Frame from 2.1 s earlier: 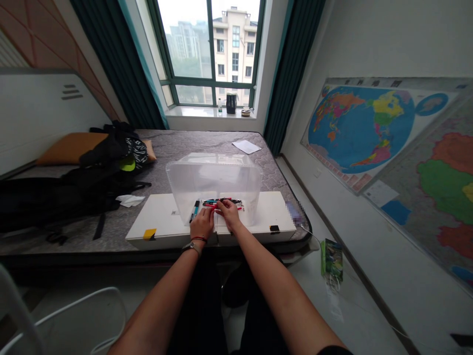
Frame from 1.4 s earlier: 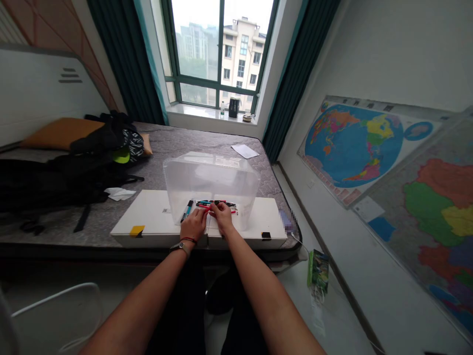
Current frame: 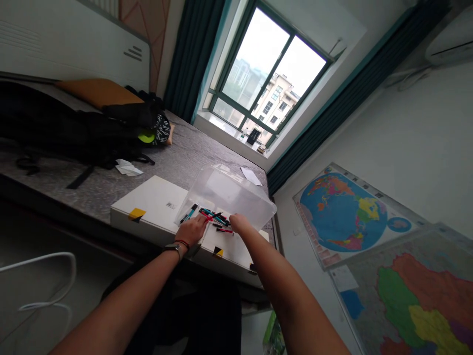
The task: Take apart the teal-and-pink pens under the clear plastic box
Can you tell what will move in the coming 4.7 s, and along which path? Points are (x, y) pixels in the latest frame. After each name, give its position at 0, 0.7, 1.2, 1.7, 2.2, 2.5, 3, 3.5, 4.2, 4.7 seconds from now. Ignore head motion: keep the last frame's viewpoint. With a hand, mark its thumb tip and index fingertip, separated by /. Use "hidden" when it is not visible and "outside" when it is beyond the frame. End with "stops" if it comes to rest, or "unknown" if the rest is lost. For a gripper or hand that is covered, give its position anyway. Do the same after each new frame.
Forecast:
black pen tip section: hidden hidden (224, 218) (220, 215) (219, 215) (219, 215) (218, 215) (217, 215) (217, 211) (214, 209)
right hand: (233, 227)/(231, 225) (230, 228)/(230, 226) (229, 212)/(226, 209) (224, 213)/(221, 212) (222, 210)/(222, 216) (222, 211)/(222, 214) (220, 210)/(222, 217) (220, 210)/(222, 215) (220, 201)/(221, 209) (213, 200)/(216, 205)

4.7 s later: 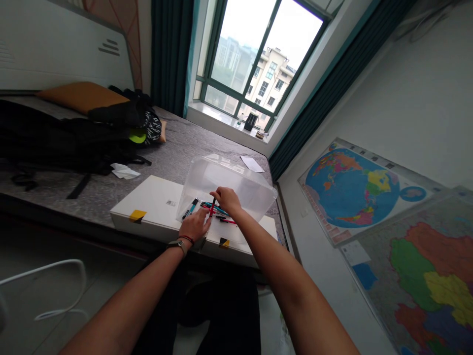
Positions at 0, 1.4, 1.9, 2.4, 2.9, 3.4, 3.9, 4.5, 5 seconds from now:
black pen tip section: (214, 201) (210, 199) (202, 203) (201, 204) (201, 203) (201, 203) stops
right hand: (211, 192)/(215, 197) (212, 194)/(215, 198) (239, 221)/(237, 216) (240, 227)/(234, 221) unknown

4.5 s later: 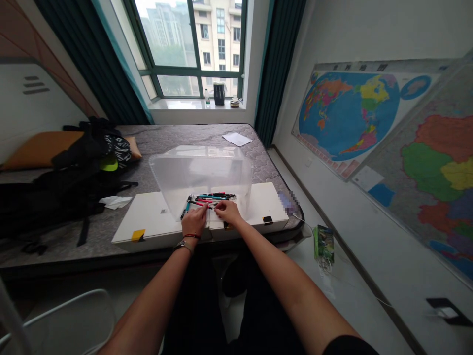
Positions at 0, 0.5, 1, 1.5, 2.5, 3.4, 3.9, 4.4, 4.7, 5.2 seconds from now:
right hand: (216, 210)/(215, 209) (215, 212)/(215, 211) (215, 208)/(216, 207) (216, 200)/(217, 207) (214, 205)/(217, 205) stops

